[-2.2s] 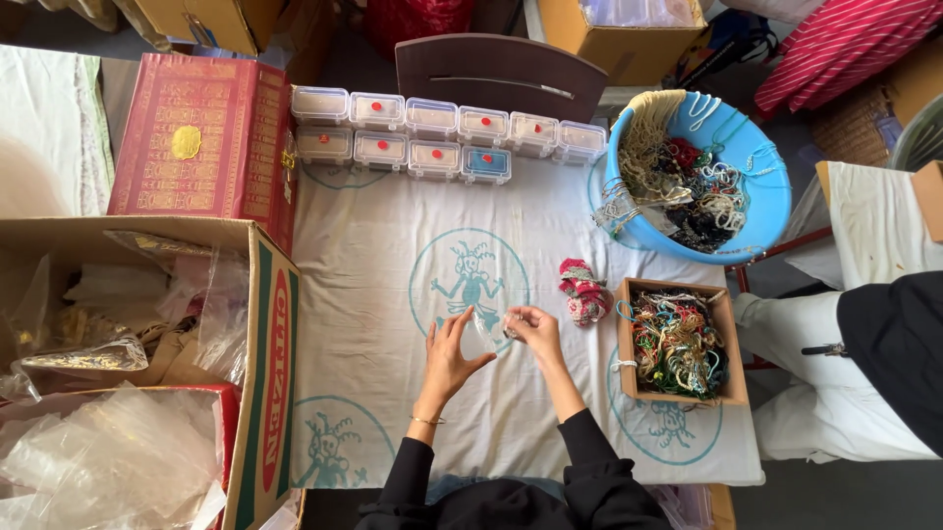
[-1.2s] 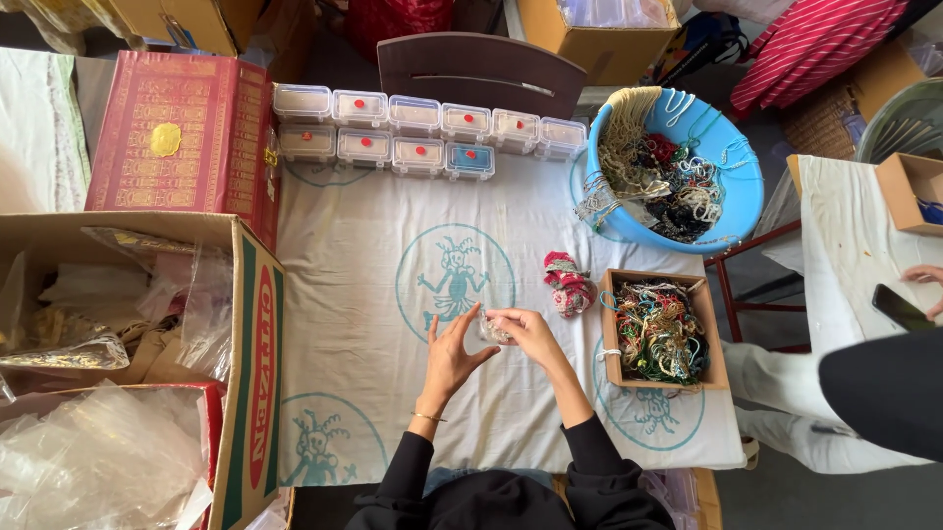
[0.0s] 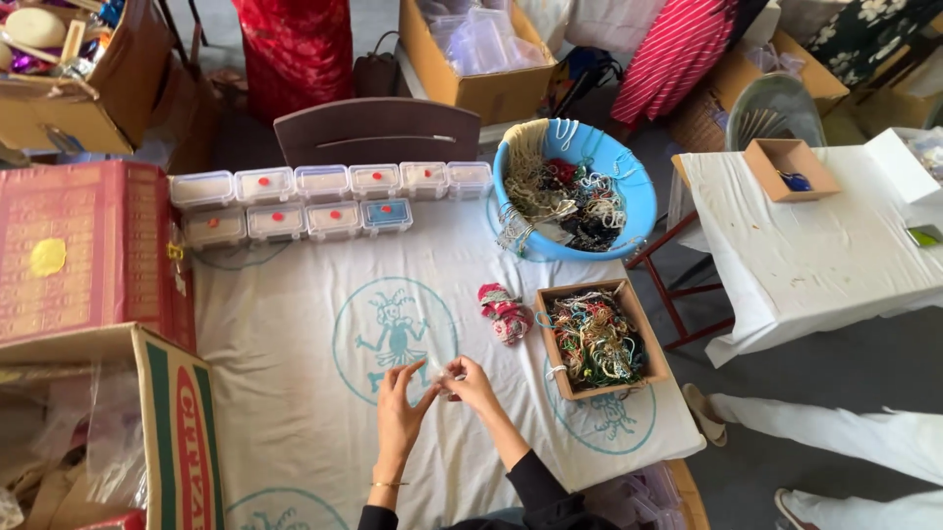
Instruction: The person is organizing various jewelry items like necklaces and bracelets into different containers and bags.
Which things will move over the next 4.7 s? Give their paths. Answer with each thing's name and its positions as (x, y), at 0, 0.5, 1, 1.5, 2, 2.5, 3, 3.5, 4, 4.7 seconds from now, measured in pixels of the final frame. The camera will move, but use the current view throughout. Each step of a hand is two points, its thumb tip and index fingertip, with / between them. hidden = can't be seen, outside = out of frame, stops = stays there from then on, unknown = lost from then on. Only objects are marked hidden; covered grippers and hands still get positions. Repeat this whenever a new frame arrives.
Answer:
small clear plastic bag with jewelry: (438, 383) (423, 382) (422, 386) (419, 389) (420, 386) (427, 383) (424, 385) (423, 375) (455, 343) (450, 367)
left hand: (439, 392)/(420, 360) (422, 386)/(416, 373) (413, 387)/(409, 375) (415, 391)/(411, 379) (414, 388)/(407, 376) (413, 391)/(408, 366) (425, 393)/(417, 388) (406, 374)/(409, 367) (383, 371)/(388, 362) (405, 372)/(405, 356)
right hand: (435, 378)/(443, 372) (429, 381)/(428, 375) (421, 388)/(426, 374) (423, 379)/(429, 380) (422, 385)/(429, 375) (441, 376)/(438, 361) (430, 373)/(428, 360) (432, 369)/(433, 363) (478, 342)/(476, 343) (465, 349)/(463, 354)

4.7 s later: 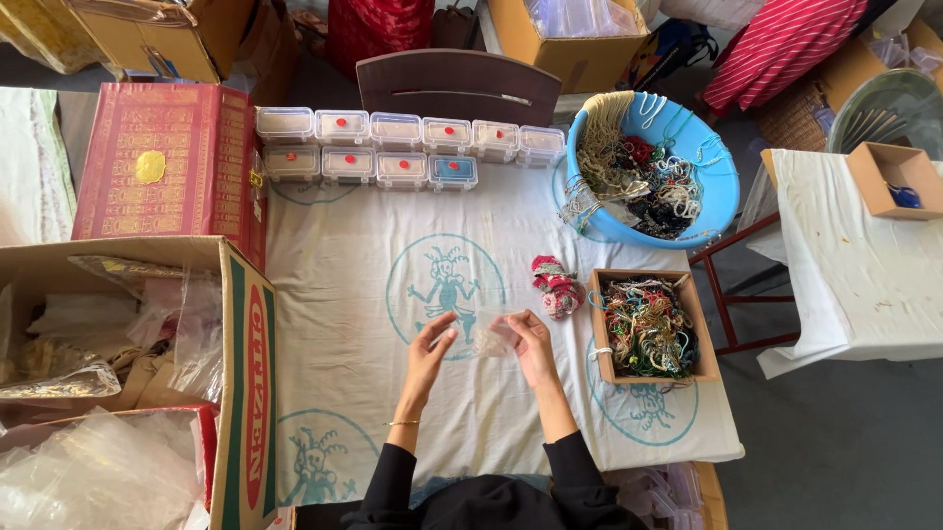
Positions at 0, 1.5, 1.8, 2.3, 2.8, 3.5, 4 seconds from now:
small clear plastic bag with jewelry: (494, 333) (470, 343) (480, 335) (480, 332) (481, 334) (470, 341) (474, 331)
left hand: (450, 329)/(451, 314) (475, 347)/(471, 346) (465, 341)/(465, 340) (449, 327)/(450, 313) (438, 323)/(441, 313) (461, 336)/(459, 338) (459, 335)/(456, 336)
right hand: (511, 318)/(508, 322) (480, 332)/(478, 327) (471, 342)/(472, 324) (490, 326)/(488, 325) (488, 328)/(489, 327) (475, 333)/(473, 331) (470, 340)/(469, 330)

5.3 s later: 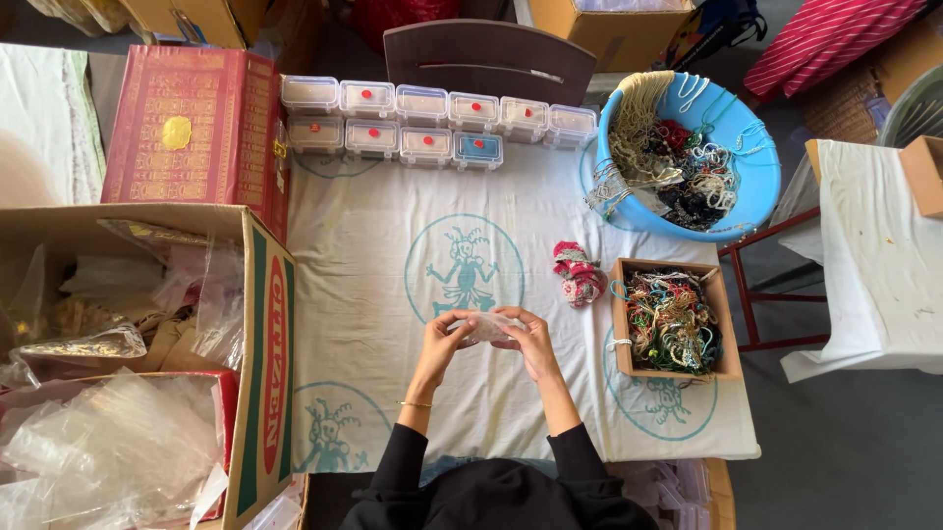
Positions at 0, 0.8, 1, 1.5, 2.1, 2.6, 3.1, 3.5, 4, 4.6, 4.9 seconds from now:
small clear plastic bag with jewelry: (488, 327) (488, 324) (484, 324) (483, 323) (482, 328) (482, 334) (486, 325) (477, 324) (485, 330) (480, 317) (469, 305)
left hand: (474, 322)/(479, 320) (479, 329)/(474, 319) (475, 322)/(470, 320) (475, 323)/(471, 310) (471, 322)/(469, 320) (469, 330)/(461, 314) (478, 331)/(473, 314) (469, 323)/(458, 312) (475, 335)/(475, 322) (475, 322)/(468, 311) (462, 305)/(456, 299)
right hand: (502, 323)/(495, 317) (503, 323)/(496, 318) (506, 316)/(494, 311) (499, 319)/(494, 312) (496, 315)/(491, 315) (499, 321)/(495, 318) (503, 319)/(499, 319) (492, 324)/(492, 309) (501, 325)/(502, 316) (514, 319)/(503, 323) (515, 332)/(506, 333)

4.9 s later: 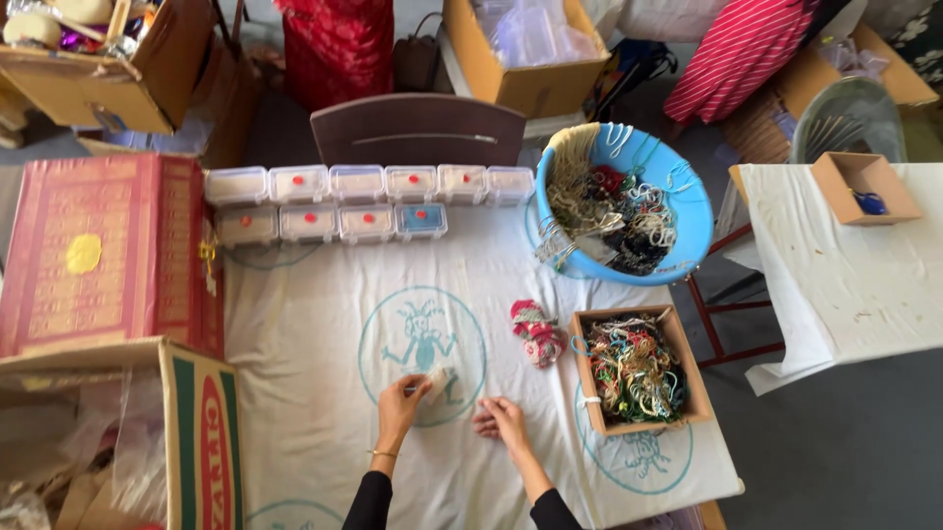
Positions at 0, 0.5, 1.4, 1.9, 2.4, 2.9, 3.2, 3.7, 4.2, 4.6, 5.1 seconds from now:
beige cloth drawstring pouch: hidden hidden hidden hidden hidden hidden hidden (30, 445) (424, 382) (452, 396) (444, 390)
left hand: (429, 383)/(422, 376) (452, 395)/(437, 360) (452, 457)/(429, 415) outside outside (92, 447)/(77, 440) (38, 474)/(29, 450) outside (412, 398)/(402, 396) (460, 428)/(441, 411) (427, 403)/(433, 400)
right hand: (488, 399)/(479, 400) (485, 400)/(476, 404) (489, 400)/(480, 403) (501, 406)/(494, 403) (502, 395)/(495, 393) (500, 397)/(495, 395) (497, 399)/(491, 398) (494, 398)/(487, 396) (478, 379)/(463, 378) (470, 388)/(468, 373) (472, 392)/(479, 386)

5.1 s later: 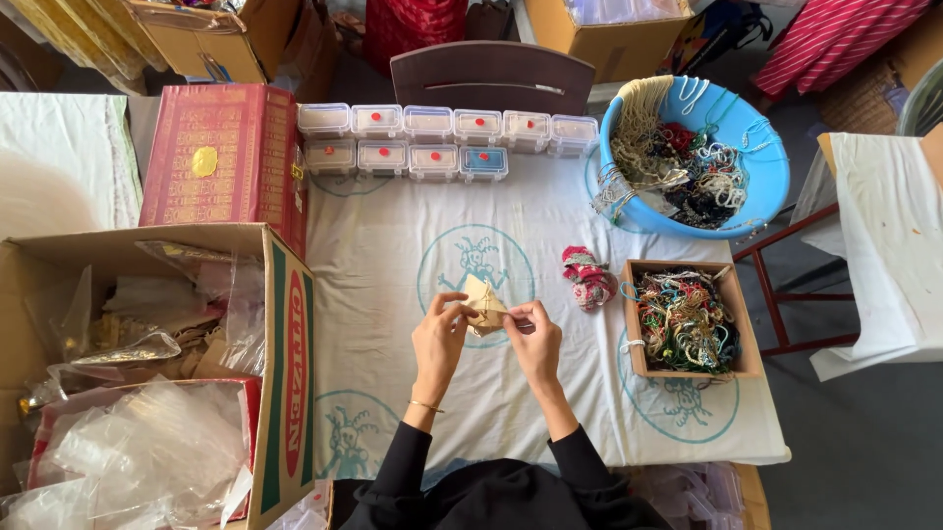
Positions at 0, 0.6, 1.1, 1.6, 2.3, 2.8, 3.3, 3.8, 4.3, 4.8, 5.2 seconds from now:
beige cloth drawstring pouch: (482, 305) (487, 309) (485, 305) (475, 319) (491, 333) (460, 319) (454, 331) (454, 331) (454, 325) (460, 316) (451, 310)
tiny white packet: hidden hidden hidden hidden hidden (521, 320) (494, 319) hidden hidden hidden hidden
left hand: (466, 315)/(471, 313) (480, 327)/(480, 299) (474, 326)/(479, 297) (501, 349)/(512, 323) (465, 322)/(475, 319) (430, 317)/(439, 316) (481, 328)/(482, 314) (318, 306)/(298, 295) (470, 337)/(459, 320) (459, 323)/(444, 319) (443, 323)/(448, 322)
right hand: (506, 314)/(513, 311) (501, 320)/(495, 306) (503, 319)/(501, 303) (498, 336)/(501, 338) (481, 340)/(486, 329) (522, 320)/(524, 320) (503, 328)/(500, 330) (483, 355)/(482, 348) (485, 346)/(481, 323) (479, 337)/(484, 312) (510, 306)/(514, 292)

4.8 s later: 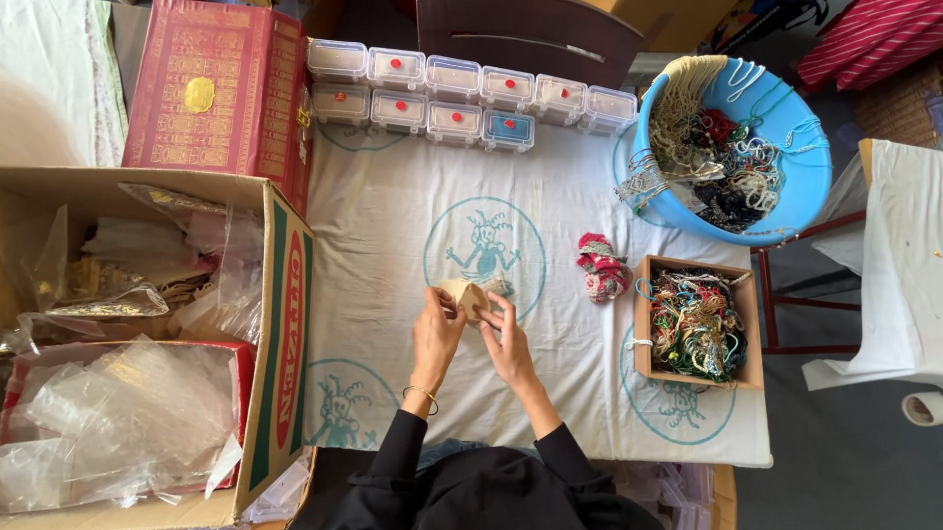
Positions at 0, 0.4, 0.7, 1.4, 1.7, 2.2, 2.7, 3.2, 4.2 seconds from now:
small clear plastic bag with jewelry: (500, 289) (500, 289) (492, 292) (506, 310) (498, 318) (510, 322) (505, 321) (499, 319) (496, 326)
beige cloth drawstring pouch: (464, 299) (456, 293) (456, 300) (451, 305) (462, 307) (472, 308) (493, 297) stops
left hand: (463, 305)/(446, 299) (445, 305)/(452, 304) (445, 302)/(450, 297) (464, 317)/(466, 298) (478, 324)/(479, 300) (490, 334)/(506, 315) (488, 317)/(476, 306) (486, 323)/(486, 308) (475, 323)/(475, 315)
right hand: (482, 322)/(489, 296) (517, 290)/(522, 275) (494, 289)/(491, 262) (506, 314)/(510, 303) (495, 325)/(500, 314) (510, 315)/(517, 316) (508, 317)/(522, 294) (504, 318)/(528, 295) (510, 321)/(511, 313)

